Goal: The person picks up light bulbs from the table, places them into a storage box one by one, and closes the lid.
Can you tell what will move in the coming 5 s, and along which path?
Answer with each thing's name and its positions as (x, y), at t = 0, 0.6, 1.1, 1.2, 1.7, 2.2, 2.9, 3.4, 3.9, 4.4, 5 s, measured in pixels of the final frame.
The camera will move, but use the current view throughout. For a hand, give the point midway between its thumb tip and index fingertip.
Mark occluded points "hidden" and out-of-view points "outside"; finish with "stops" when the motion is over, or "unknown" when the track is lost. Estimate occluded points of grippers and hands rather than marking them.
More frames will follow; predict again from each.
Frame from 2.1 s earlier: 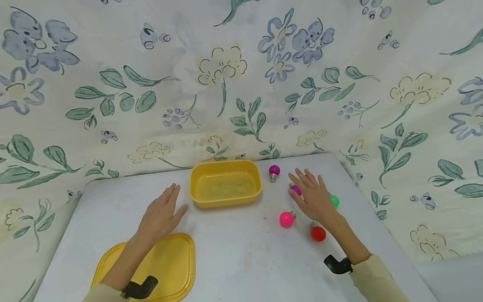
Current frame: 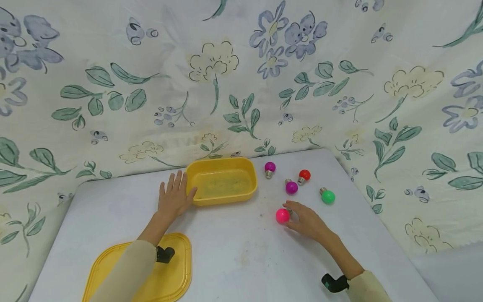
pink light bulb: (283, 216) (283, 216) (279, 216) (278, 216) (273, 214) (264, 197) (236, 180) (219, 186) (210, 188) (207, 190) (206, 190)
right hand: (272, 214) (272, 215) (267, 215) (266, 215) (262, 213) (252, 197) (225, 180) (206, 186) (197, 188) stops

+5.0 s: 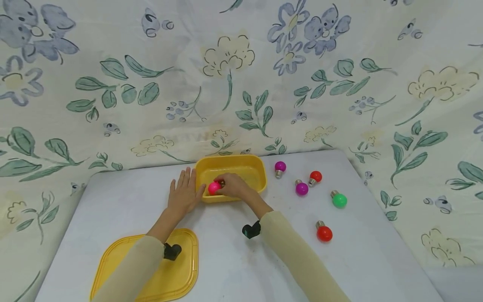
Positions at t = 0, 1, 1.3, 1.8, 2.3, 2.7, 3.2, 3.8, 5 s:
red light bulb: (324, 233) (324, 233) (324, 233) (324, 233) (324, 233) (324, 233) (324, 233) (326, 235) (312, 225)
right hand: (203, 186) (203, 185) (209, 183) (234, 181) (270, 195) (291, 211) (305, 222) (306, 228) (296, 222)

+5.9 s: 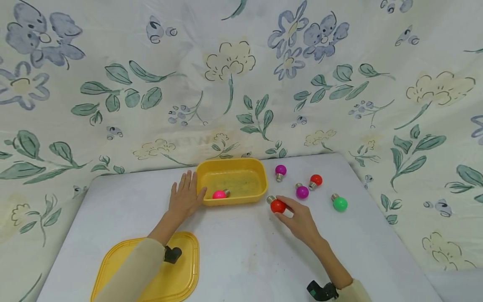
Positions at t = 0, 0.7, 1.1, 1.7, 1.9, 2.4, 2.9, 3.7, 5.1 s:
red light bulb: (277, 206) (254, 187) (245, 185) (242, 188) stops
right hand: (263, 205) (241, 186) (233, 184) (228, 186) (228, 187) (228, 188) (229, 188) (252, 177) (288, 189)

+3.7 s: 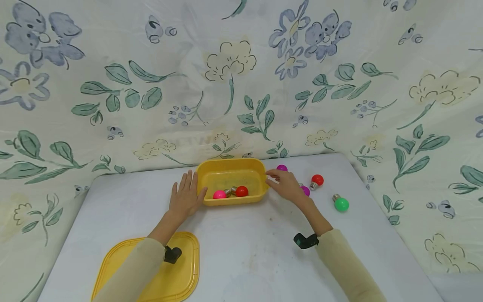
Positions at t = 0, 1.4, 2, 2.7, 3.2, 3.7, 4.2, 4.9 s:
purple light bulb: (306, 191) (303, 191) (300, 187) (281, 173) (253, 169) (231, 174) (222, 179) (220, 181)
right hand: (253, 177) (289, 189) (286, 186) (266, 173) (238, 169) (218, 174) (209, 178) (206, 181)

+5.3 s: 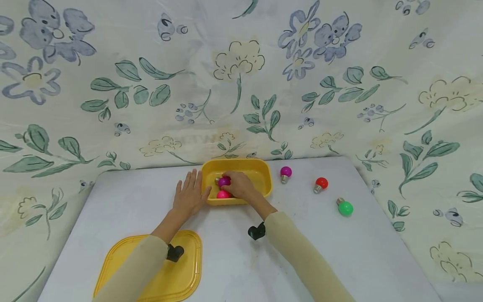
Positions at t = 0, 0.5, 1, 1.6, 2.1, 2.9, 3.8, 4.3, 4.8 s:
right hand: (211, 181) (211, 181) (212, 180) (216, 179) (231, 172) (270, 165) (273, 170) (274, 170) (269, 163)

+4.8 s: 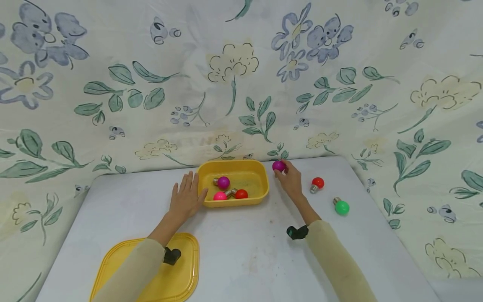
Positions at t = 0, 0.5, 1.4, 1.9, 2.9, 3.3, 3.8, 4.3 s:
purple light bulb: (278, 167) (259, 165) (239, 174) (237, 177) stops
right hand: (265, 164) (247, 163) (226, 173) (224, 176) (224, 177) (225, 175) (237, 170) (259, 173)

